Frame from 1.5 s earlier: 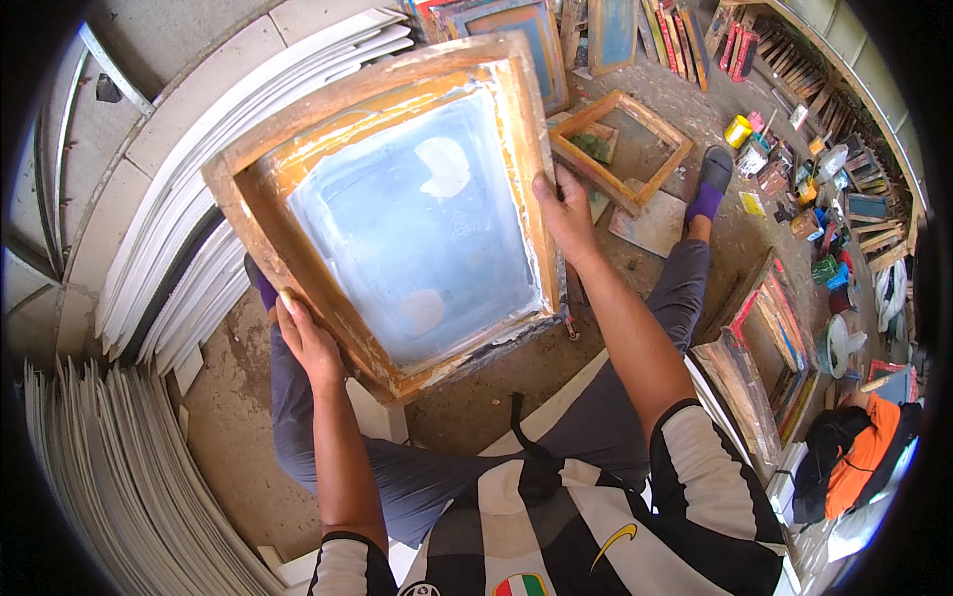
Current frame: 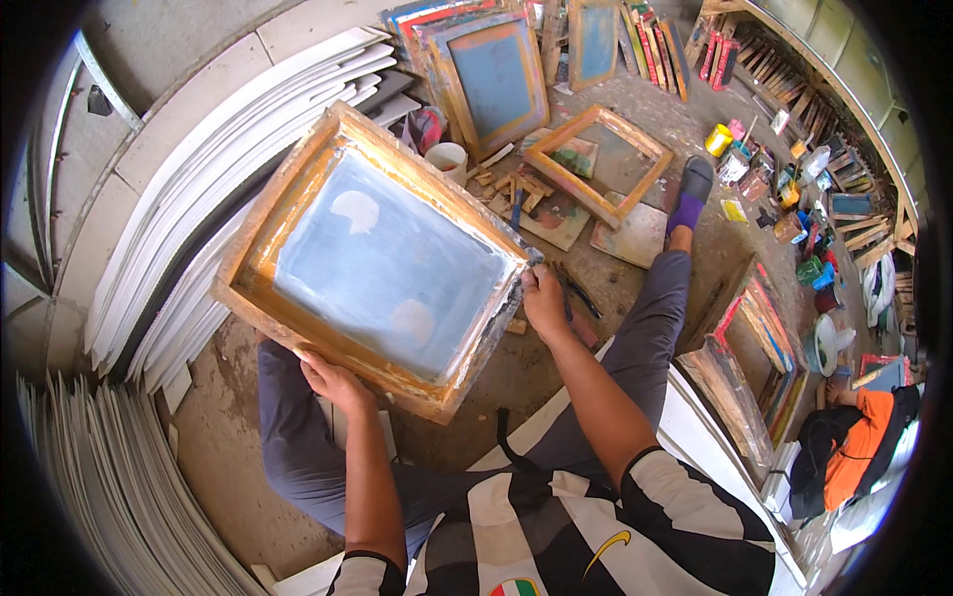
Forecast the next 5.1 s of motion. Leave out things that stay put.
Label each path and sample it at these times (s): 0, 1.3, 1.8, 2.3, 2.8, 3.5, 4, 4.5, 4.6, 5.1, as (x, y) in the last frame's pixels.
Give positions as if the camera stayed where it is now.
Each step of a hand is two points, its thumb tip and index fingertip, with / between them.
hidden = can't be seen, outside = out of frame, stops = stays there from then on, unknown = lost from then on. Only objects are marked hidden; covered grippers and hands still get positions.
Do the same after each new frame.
wooden screen-printing frame with blue mesh: (384, 265) (401, 325) (404, 331) stops
left hand: (304, 354)/(311, 340) (346, 375)/(358, 378) (356, 369)/(359, 380) stops
right hand: (524, 274)/(530, 278) (506, 317)/(515, 308) (496, 317)/(506, 314) (500, 316)/(512, 314) (515, 305)/(523, 298) (486, 343)/(486, 342) (515, 302)/(513, 301) (506, 310)/(506, 310) (506, 312)/(505, 311) (501, 317)/(502, 311)

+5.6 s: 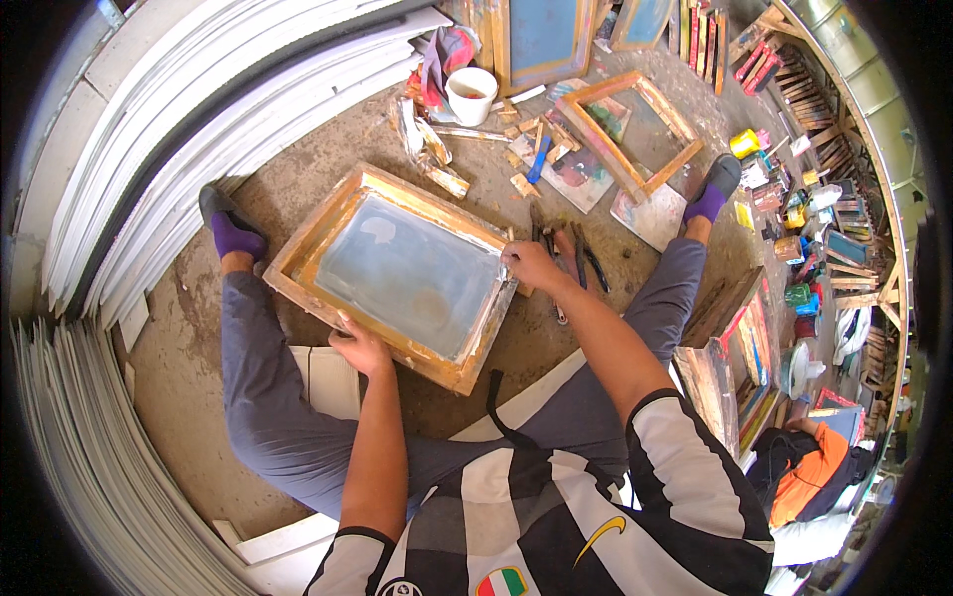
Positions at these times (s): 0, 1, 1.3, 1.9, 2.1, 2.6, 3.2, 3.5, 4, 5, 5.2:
left hand: (343, 311)/(336, 329) (366, 310)/(336, 325) (367, 309)/(336, 324) (371, 306)/(343, 321) (362, 302)/(338, 317) stops
right hand: (502, 261)/(503, 258) (503, 277)/(505, 272) (501, 293)/(503, 286) (454, 297)/(462, 294) (470, 258)/(480, 260) (439, 215)/(442, 212) (463, 308)/(467, 299) (471, 310)/(472, 302) (459, 188)/(455, 182) (489, 233)/(488, 228) (519, 277)/(516, 268)

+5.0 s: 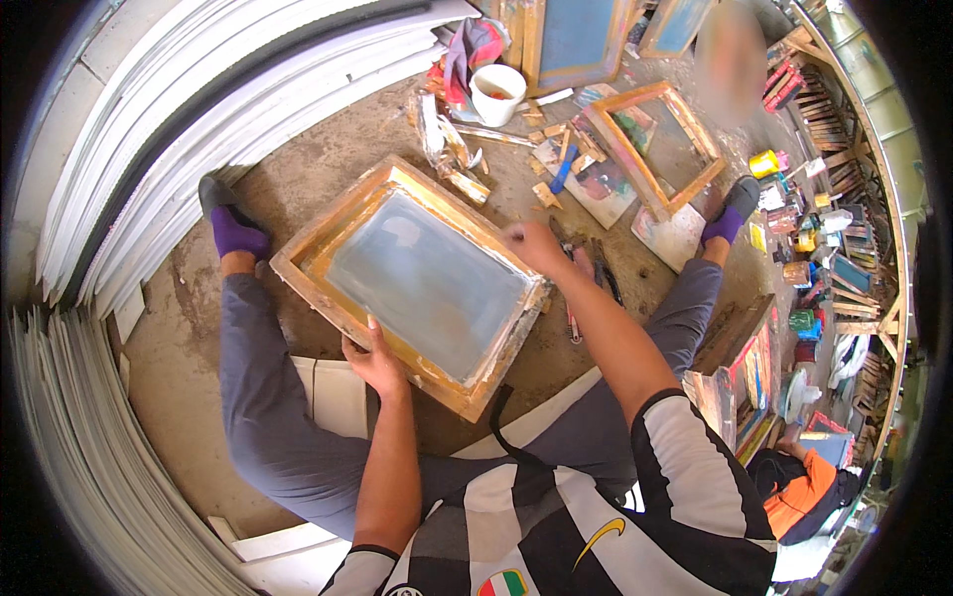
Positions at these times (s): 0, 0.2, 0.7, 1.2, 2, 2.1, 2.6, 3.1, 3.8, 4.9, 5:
left hand: (371, 320)/(352, 324) (368, 317)/(351, 323) (367, 316)/(352, 318) (366, 315)/(351, 316) (366, 314)/(350, 317) (367, 313)/(349, 317) (371, 315)/(353, 316) (370, 316)/(351, 314) (367, 316)/(354, 313) (337, 311)/(339, 304) (337, 312)/(340, 304)
right hand: (507, 244)/(505, 238) (535, 292)/(532, 282) (505, 350)/(502, 339) (501, 363)/(503, 352) (501, 361)/(504, 352) (500, 361)/(503, 352) (518, 321)/(521, 316) (550, 274)/(549, 274) (529, 268)/(535, 268) (510, 301)/(506, 304) (510, 300)/(507, 301)

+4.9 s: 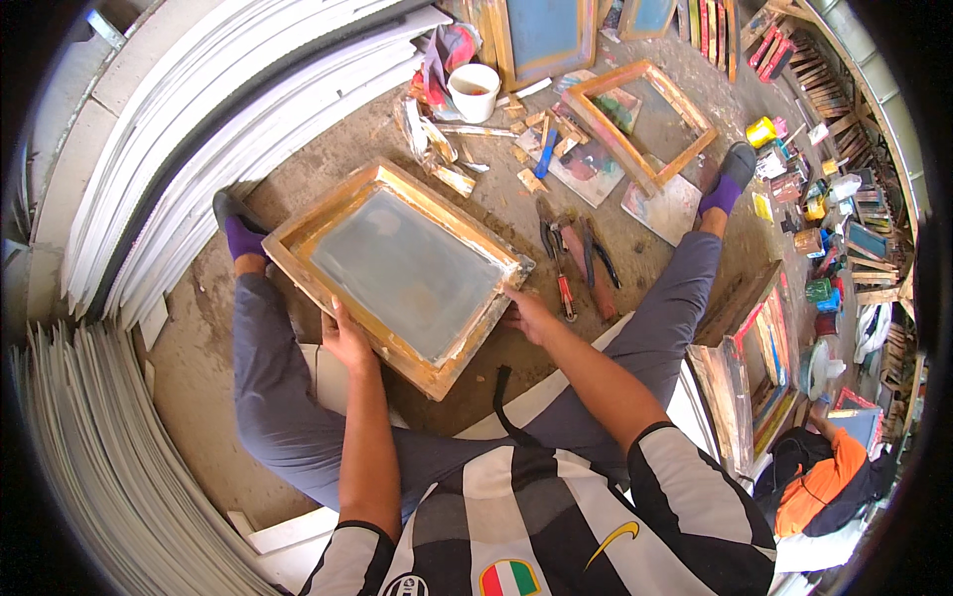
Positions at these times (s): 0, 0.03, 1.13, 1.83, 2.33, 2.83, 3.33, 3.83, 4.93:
wooden screen-printing frame with blue mesh: (399, 274) (400, 273) (433, 224) (397, 229) (424, 207) (411, 199) (385, 209) (324, 181) (361, 239)
left hand: (335, 300)/(339, 295) (335, 300)/(339, 295) (413, 338)/(382, 282) (321, 261)/(319, 225) (350, 211)/(372, 214) (330, 188)/(358, 199) (307, 175)/(325, 153) (286, 138)/(297, 118) (230, 168)/(242, 147)
right hand: (503, 284)/(502, 290) (502, 284)/(502, 286) (414, 158)/(489, 110) (466, 253)/(474, 238) (390, 329)/(391, 303) (346, 322)/(334, 298) (366, 344)/(378, 286) (367, 249)/(402, 201) (454, 139)/(456, 149)

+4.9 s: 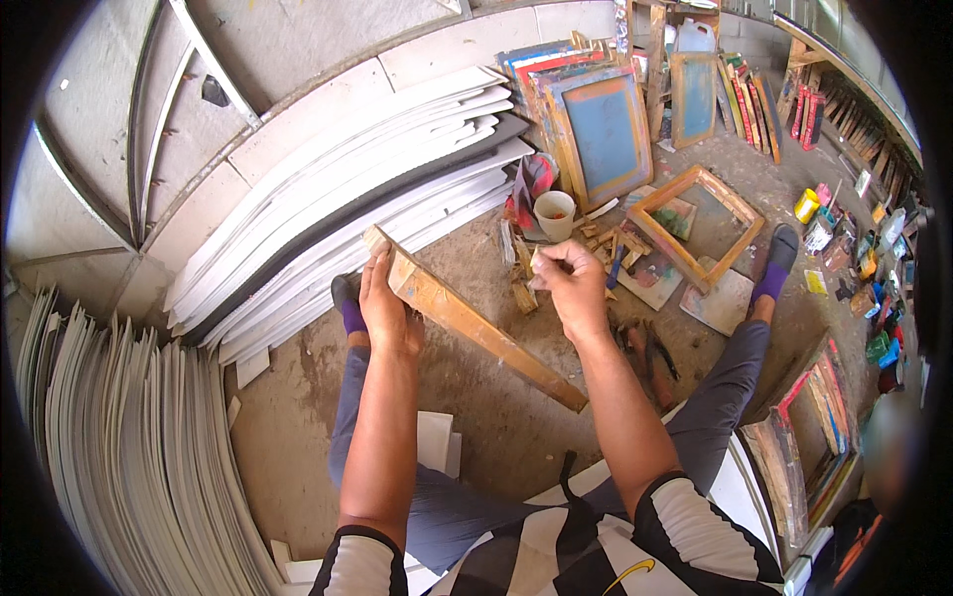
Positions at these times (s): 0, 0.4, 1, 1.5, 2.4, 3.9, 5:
wooden screen-printing frame with blue mesh: (469, 320) (473, 318) (461, 309) (458, 343) (448, 354) (472, 333) (479, 325)
blue utility knife: (615, 264) (615, 264) (615, 264) (615, 264) (615, 264) (615, 264) (613, 289)
left hand: (382, 257)/(389, 244) (371, 245)/(381, 235) (332, 231)/(355, 228) (335, 259)/(362, 248) (380, 298)/(386, 294) (432, 291)/(435, 291) (454, 288)/(451, 288)
right hand: (535, 255)/(536, 262) (536, 308)/(533, 301) (554, 384)/(562, 354) (545, 428)/(558, 390) (484, 452)/(496, 418) (579, 340)/(589, 332) (615, 285)/(620, 282)

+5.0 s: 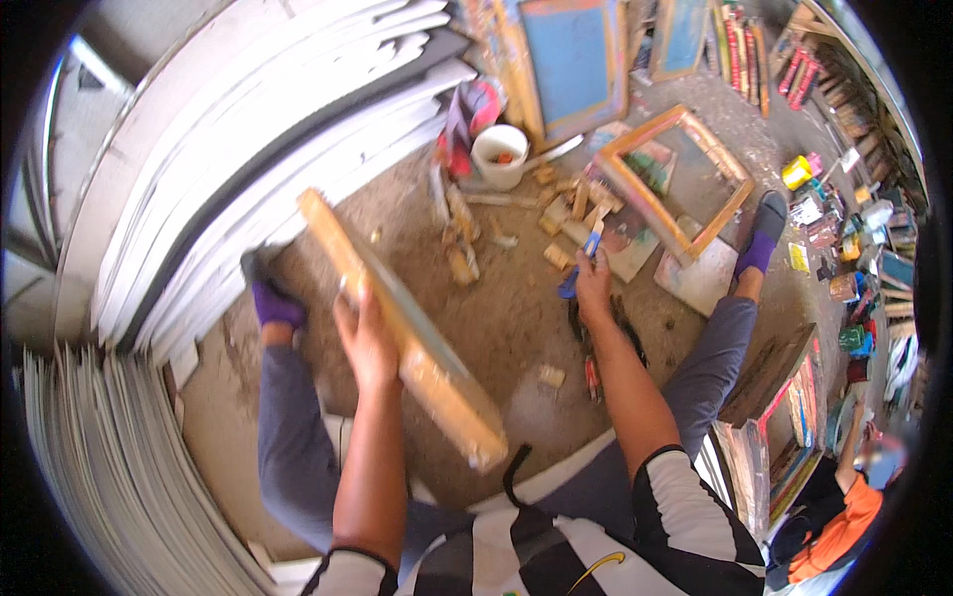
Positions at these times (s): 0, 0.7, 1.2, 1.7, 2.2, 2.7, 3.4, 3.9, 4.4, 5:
blue utility knife: (582, 261) (535, 484) (500, 514) (498, 511) (495, 512) (492, 509) (496, 513) (495, 505) (503, 495) (444, 498)
left hand: (366, 285)/(365, 278) (368, 264)/(363, 261) stops
right hand: (583, 251)/(589, 244) (544, 463)/(539, 426) (534, 499)/(509, 479) (531, 499)/(507, 478) (528, 500)/(507, 477) (525, 496)/(501, 474) (528, 495)/(508, 474) (522, 492)/(506, 465) (512, 471)/(522, 450) (491, 466)/(492, 458)

